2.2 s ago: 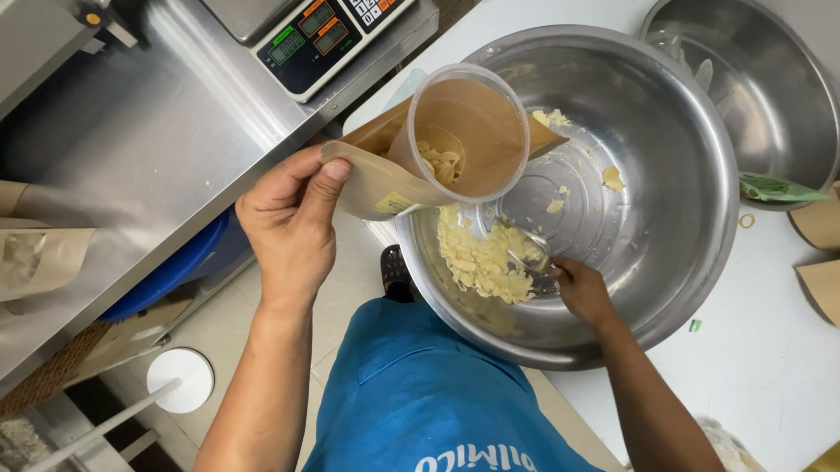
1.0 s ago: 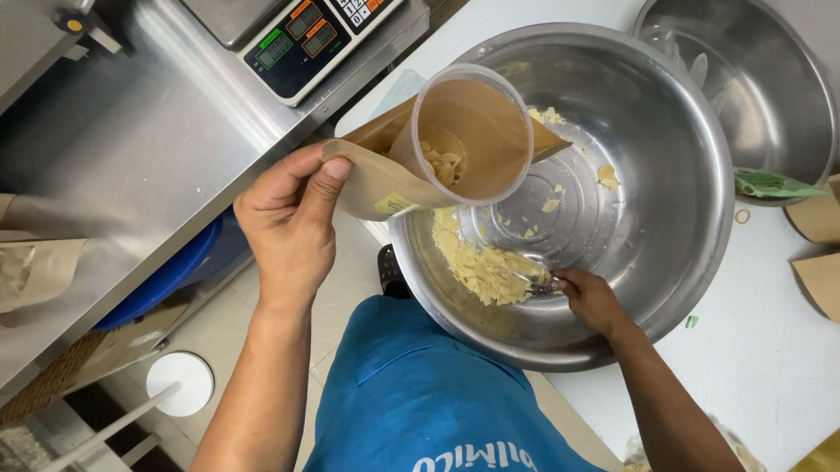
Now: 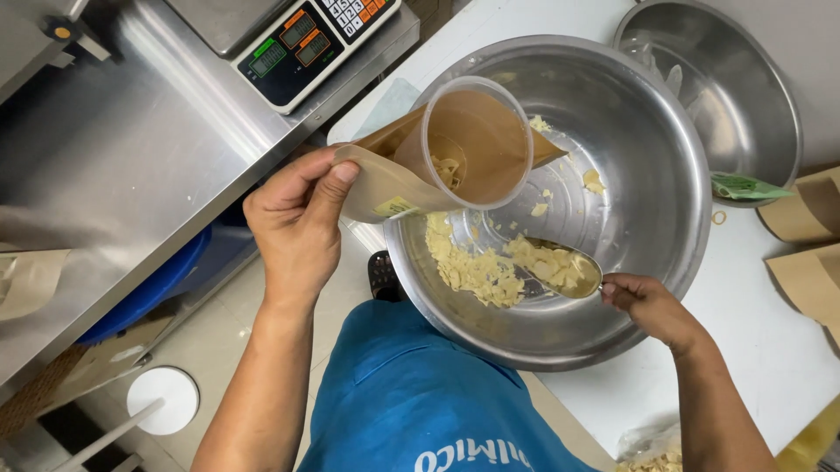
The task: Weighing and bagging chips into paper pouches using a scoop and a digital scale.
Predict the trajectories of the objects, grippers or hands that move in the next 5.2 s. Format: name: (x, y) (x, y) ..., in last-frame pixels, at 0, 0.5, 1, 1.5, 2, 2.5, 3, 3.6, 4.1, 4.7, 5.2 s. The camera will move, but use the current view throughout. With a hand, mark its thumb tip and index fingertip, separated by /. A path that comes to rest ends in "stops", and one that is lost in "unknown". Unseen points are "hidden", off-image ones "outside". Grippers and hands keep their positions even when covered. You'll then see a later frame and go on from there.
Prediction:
brown paper pouch with clear plastic funnel cup: (438, 160) (436, 163) (460, 179) (337, 142) (221, 185) (206, 258) (202, 309) (187, 331) (172, 288) (217, 287) (148, 337)
metal scoop: (559, 267) (607, 251) (578, 162) (577, 185) (487, 270) (466, 279) (460, 258) (458, 248) (512, 219) (461, 223) (122, 163)
left hand: (350, 168)/(347, 153) (351, 166)/(348, 150) (405, 170)/(410, 151) (241, 174)/(222, 166) (123, 242)/(89, 240) (121, 328)/(109, 321) (117, 386)/(105, 374) (104, 409)/(87, 398) (101, 339)/(89, 345) (153, 303)/(150, 290) (99, 361)/(104, 349)
right hand: (607, 289)/(593, 294) (654, 286)/(638, 283) (712, 190)/(684, 162) (635, 235)/(626, 229) (520, 293)/(512, 284) (502, 297)/(500, 305) (494, 277)/(489, 276) (494, 267)/(493, 277) (545, 255)/(542, 268) (542, 239)/(520, 229) (193, 153)/(214, 168)

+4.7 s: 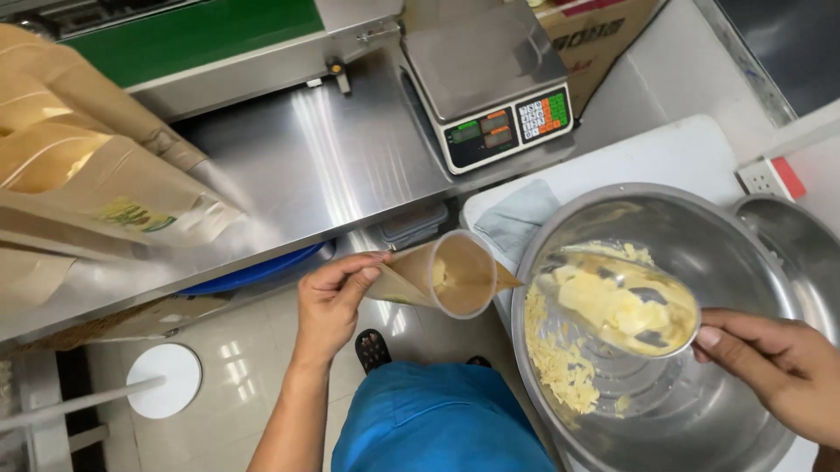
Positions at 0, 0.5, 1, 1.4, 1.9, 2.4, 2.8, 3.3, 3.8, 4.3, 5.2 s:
brown paper pouch with clear plastic funnel cup: (430, 277) (347, 296) (202, 336) (174, 336) (309, 271) (420, 261) (429, 276) (422, 289) (418, 290) (391, 299) (253, 291)
metal scoop: (619, 302) (421, 164) (44, 45) (51, 52) (596, 191) (679, 364) (679, 349) (592, 373) (565, 359) (561, 353) (496, 197)
left hand: (377, 270)/(382, 259) (296, 301)/(304, 293) (160, 366)/(166, 349) (129, 372)/(133, 357) (243, 281)/(249, 273) (364, 257)/(362, 252) (375, 275)/(367, 266) (368, 293)/(366, 297) (364, 300)/(358, 301) (332, 316)/(322, 309) (194, 297)/(199, 287)
right hand: (706, 337)/(679, 324) (498, 176)/(495, 190) (116, 36)/(153, 68) (127, 48)/(155, 74) (630, 239)/(622, 247) (715, 405)/(707, 424) (700, 392)/(691, 395) (628, 400)/(622, 387) (597, 391)/(589, 381) (590, 386)/(578, 384) (544, 227)/(536, 224)

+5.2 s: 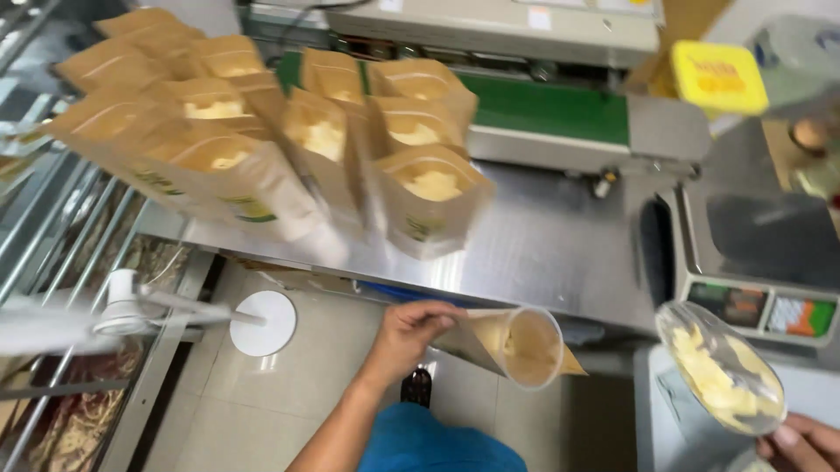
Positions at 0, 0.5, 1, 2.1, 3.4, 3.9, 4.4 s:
brown paper pouch with clear plastic funnel cup: (505, 345) (374, 331) (340, 327) (512, 375) outside (555, 156) (528, 135)
metal scoop: (721, 368) (380, 105) (368, 87) (691, 275) hidden hidden outside
left hand: (452, 320)/(460, 314) (316, 331)/(326, 321) (277, 348)/(282, 337) (464, 338)/(473, 338) outside (533, 132)/(531, 126) (506, 180)/(484, 164)
right hand: (777, 434)/(762, 422) (439, 111)/(447, 127) (420, 95)/(426, 111) (725, 344)/(707, 344) unknown

